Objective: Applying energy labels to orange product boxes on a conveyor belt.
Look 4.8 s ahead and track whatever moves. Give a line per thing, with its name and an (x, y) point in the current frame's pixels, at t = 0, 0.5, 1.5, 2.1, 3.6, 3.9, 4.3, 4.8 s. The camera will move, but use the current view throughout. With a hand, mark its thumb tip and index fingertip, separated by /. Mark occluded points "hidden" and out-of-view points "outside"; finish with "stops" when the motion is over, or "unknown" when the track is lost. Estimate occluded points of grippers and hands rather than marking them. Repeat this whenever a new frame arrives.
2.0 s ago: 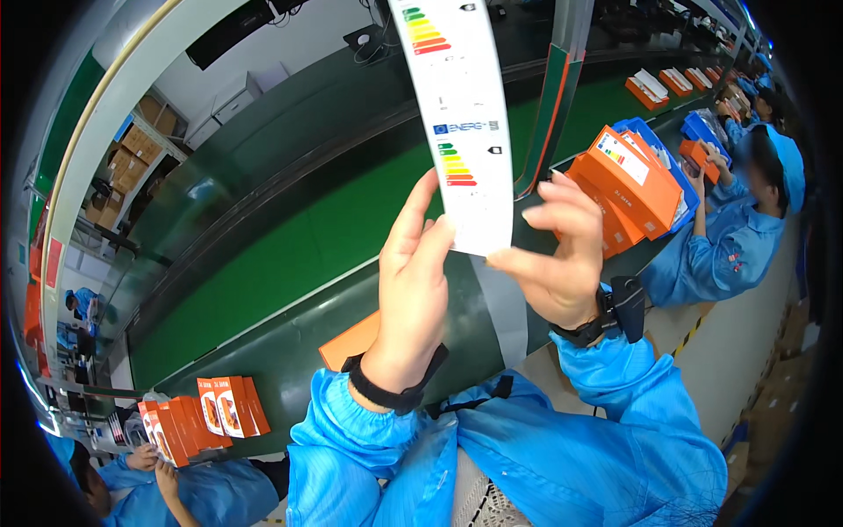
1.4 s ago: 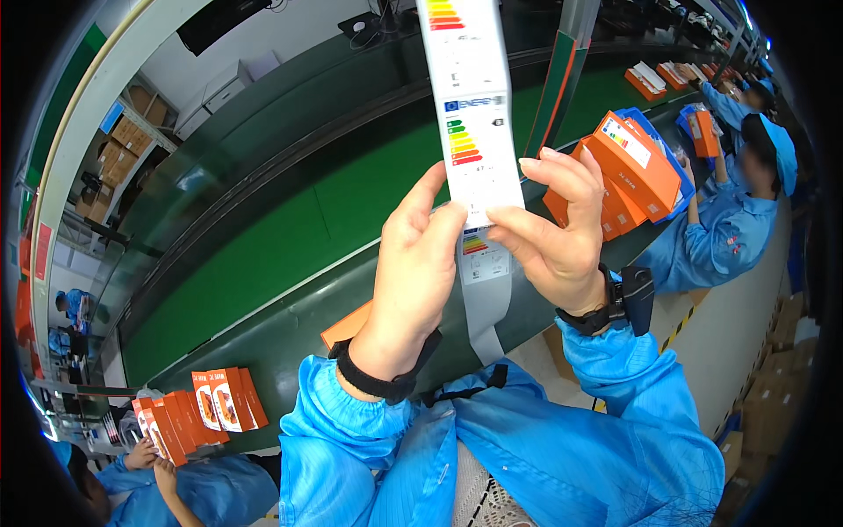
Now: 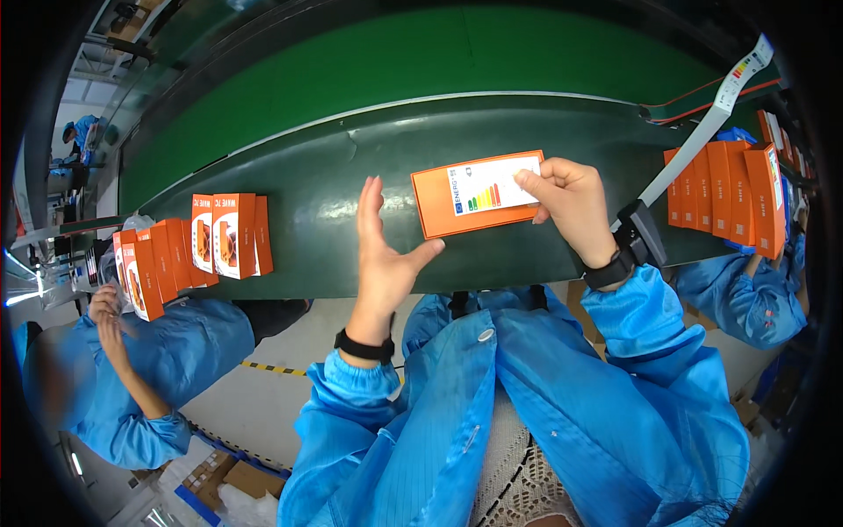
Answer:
strip of energy labels: (705, 132) (705, 132) (705, 132) (705, 132) (705, 132) (705, 132) (709, 69) (731, 45)
energy label: (494, 184) (465, 199) (464, 198) (462, 198) (707, 230) (651, 164) (661, 165) (659, 166)
energy label: hidden hidden hidden hidden hidden (716, 81) (715, 78) (739, 128)
orange product box: (478, 194) (480, 195) (481, 194) (482, 195) (690, 180) (651, 173) (666, 174) (660, 177)
left hand: (440, 245)/(378, 183) (453, 243)/(403, 163) unknown
right hand: (518, 175)/(522, 186) (478, 193)/(491, 202) (476, 191)/(490, 200) (472, 192)/(488, 198) (659, 235)/(730, 224) (639, 204)/(671, 188) (669, 169)/(689, 157) (760, 126)/(780, 116)

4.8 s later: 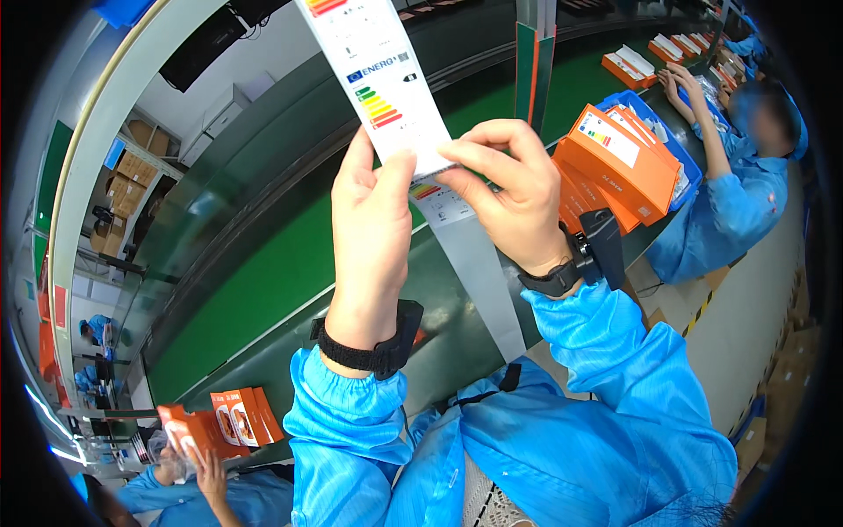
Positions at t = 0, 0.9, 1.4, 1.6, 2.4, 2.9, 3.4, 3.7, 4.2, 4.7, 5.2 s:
strip of energy labels: (402, 125) (487, 210) (487, 210) (487, 210) (487, 210) (487, 210) (487, 210) (487, 210) (487, 210) (487, 210) (435, 150)
energy label: (443, 200) (399, 316) (371, 353) (370, 354) (372, 355) (371, 354) (369, 355) (361, 356) (384, 356) (522, 216) (516, 222)
energy label: hidden hidden hidden hidden hidden hidden hidden hidden hidden (446, 201) (469, 218)
orange product box: (397, 339) (397, 339) (397, 339) (402, 338) (404, 338) (401, 339) (395, 343) (390, 342) (393, 343) (530, 228) (525, 235)
left hand: (406, 147)/(397, 110) (373, 328)/(338, 301) (374, 390)/(324, 351) (377, 386)/(326, 349) (378, 385)/(326, 348) (377, 384)/(327, 346) (376, 386)/(328, 347) (372, 385)/(325, 347) (299, 363)/(281, 328) (396, 229)/(377, 173) (439, 176)/(403, 141)
right hand: (447, 179)/(444, 148) (393, 321)/(378, 262) (369, 346)/(379, 347) (366, 350)/(377, 348) (367, 351)/(376, 346) (368, 351)/(377, 342) (379, 355)/(380, 332) (377, 394)/(360, 349) (427, 353)/(420, 317) (530, 266)/(549, 229) (492, 215)/(497, 175)

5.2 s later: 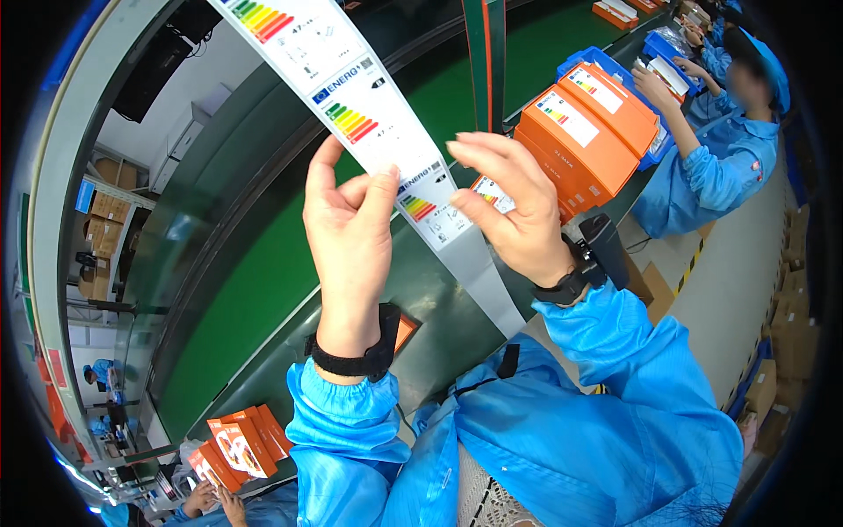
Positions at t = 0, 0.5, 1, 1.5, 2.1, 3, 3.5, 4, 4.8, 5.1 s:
strip of energy labels: (382, 138) (373, 206) (364, 258) (399, 267) stops
energy label: (433, 207) (418, 268) (421, 309) (359, 343) (369, 352) (373, 354) (373, 353) (373, 352) (359, 353) (510, 196)
orange product box: (402, 332) (402, 332) (402, 332) (402, 332) (402, 332) (351, 357) (356, 354) (361, 350) (363, 347) (492, 200)
left hand: (391, 167)/(349, 134) (384, 241)/(376, 201) (361, 268)/(342, 253) (351, 352)/(327, 336) (388, 381)/(333, 359) (388, 379)/(333, 355) (387, 378)/(334, 355) (386, 379)/(334, 354) (363, 380)/(323, 362) (353, 363)/(330, 351)
right hand: (459, 199)/(458, 155) (422, 251)/(413, 239) (428, 287)/(428, 291) (369, 337)/(353, 289) (371, 345)/(381, 344) (374, 347)/(381, 341) (373, 346)/(382, 340) (377, 345)/(386, 326) (405, 357)/(374, 338) (500, 282)/(527, 221)

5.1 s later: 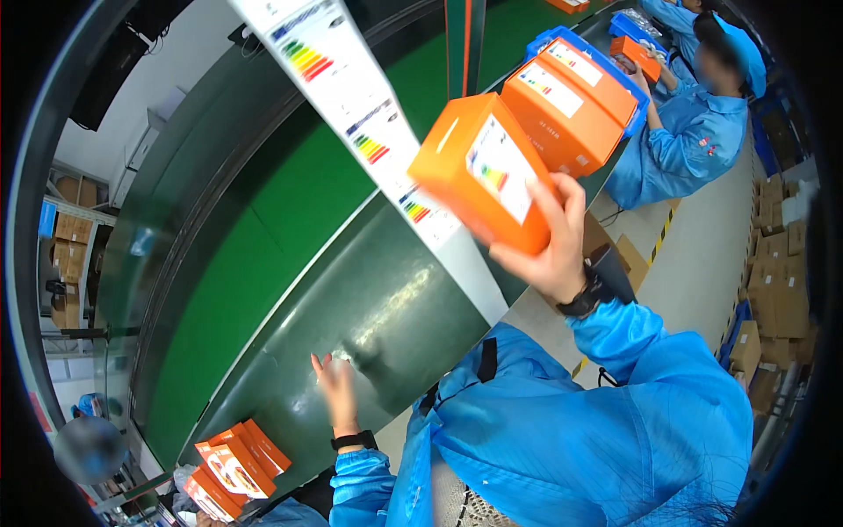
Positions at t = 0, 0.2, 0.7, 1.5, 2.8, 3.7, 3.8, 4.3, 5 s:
energy label: (502, 167) (487, 158) (483, 167) stops
orange product box: hidden hidden (246, 467) (243, 469) (228, 388) (268, 407) (271, 413) (277, 401) (375, 323)
orange product box: hidden hidden hidden hidden (275, 395) (280, 408) (283, 412) (294, 399) (410, 336)
stack of orange product boxes: hidden hidden hidden hidden (311, 397) (314, 402) (316, 403) (328, 392) (420, 336)
left hand: (338, 366)/(312, 355) (357, 352)/(327, 345) (327, 447)/(326, 446) (282, 483)/(285, 470) (256, 421)/(256, 428) (266, 403)/(246, 401) (264, 410)/(253, 406) (278, 402)/(266, 387) (396, 367)/(378, 326)
right hand: (494, 259)/(523, 191) (502, 213)/(512, 165) (475, 210)/(474, 180) (222, 497)/(202, 484) (318, 381)/(322, 353) (320, 402)/(332, 392) (320, 399)/(331, 387) (338, 386)/(350, 372) (413, 355)/(405, 333)

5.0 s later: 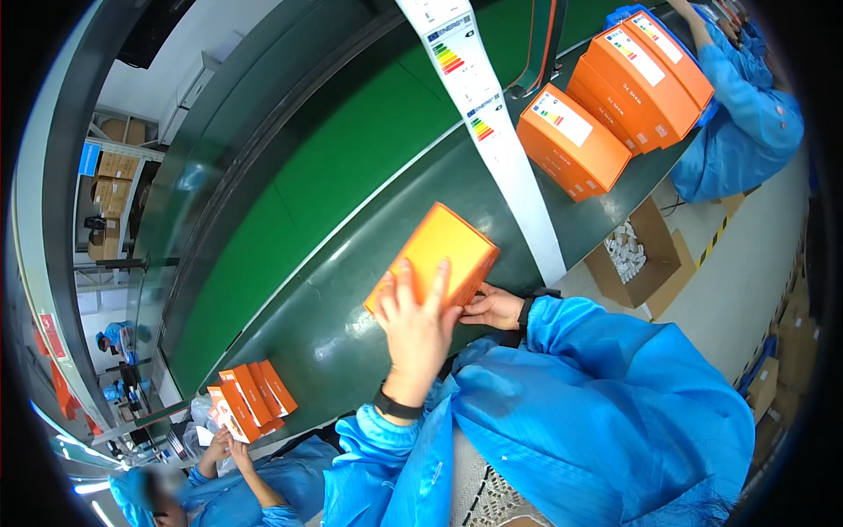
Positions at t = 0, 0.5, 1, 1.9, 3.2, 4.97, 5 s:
strip of energy labels: (485, 119) (485, 119) (462, 73) (479, 122) (462, 177) stops
energy label: (491, 128) (491, 128) (504, 163) (631, 234) (448, 298) (426, 309) (434, 299)
energy label: (461, 59) (461, 59) (461, 59) (467, 100) (496, 81) stops
orange product box: (432, 263) (448, 263) (472, 263) (472, 263) (457, 279) stops
orange product box: (468, 281) (462, 261) stops
right hand: (464, 303)/(458, 280) (528, 311)/(525, 307) (499, 142)/(506, 81) (655, 175)/(655, 145) (441, 291)/(446, 284) (445, 340)/(424, 289) (448, 352)/(420, 297)

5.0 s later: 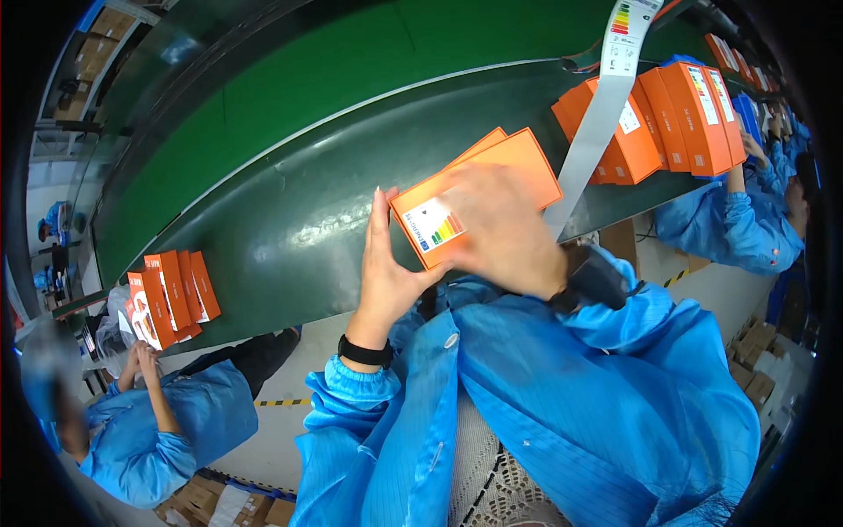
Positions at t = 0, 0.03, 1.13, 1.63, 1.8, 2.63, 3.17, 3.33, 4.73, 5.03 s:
strip of energy labels: (613, 86) (613, 86) outside outside outside (624, 54) stops
energy label: (435, 223) (448, 214) (628, 97) (638, 103) stops
energy label: (624, 37) (624, 37) (623, 43) (651, 90) (639, 88) (529, 169) (456, 207) (451, 209) (445, 211) (448, 205)
orange product box: (476, 198) (476, 198) (622, 111) (645, 132) stops
orange product box: (479, 145) (479, 145) (479, 145) (479, 145) (479, 145) (479, 145) (479, 145) (463, 195) stops
left hand: (444, 266)/(372, 187) (443, 267)/(372, 188) (635, 16)/outside (665, 10)/outside (646, 22)/outside (506, 162)/(447, 109) (452, 267)/(368, 201) (451, 262)/(373, 200) (449, 259)/(380, 197) (448, 258)/(382, 195)
right hand: (445, 265)/(442, 198) (443, 282)/(435, 206) (621, 148)/(649, 111) (664, 68)/(680, 28) (647, 78)/(669, 44) (539, 171)/(554, 58) (461, 196)/(465, 198) (454, 199)/(457, 196) (447, 207)/(458, 189) (462, 206)/(473, 167)

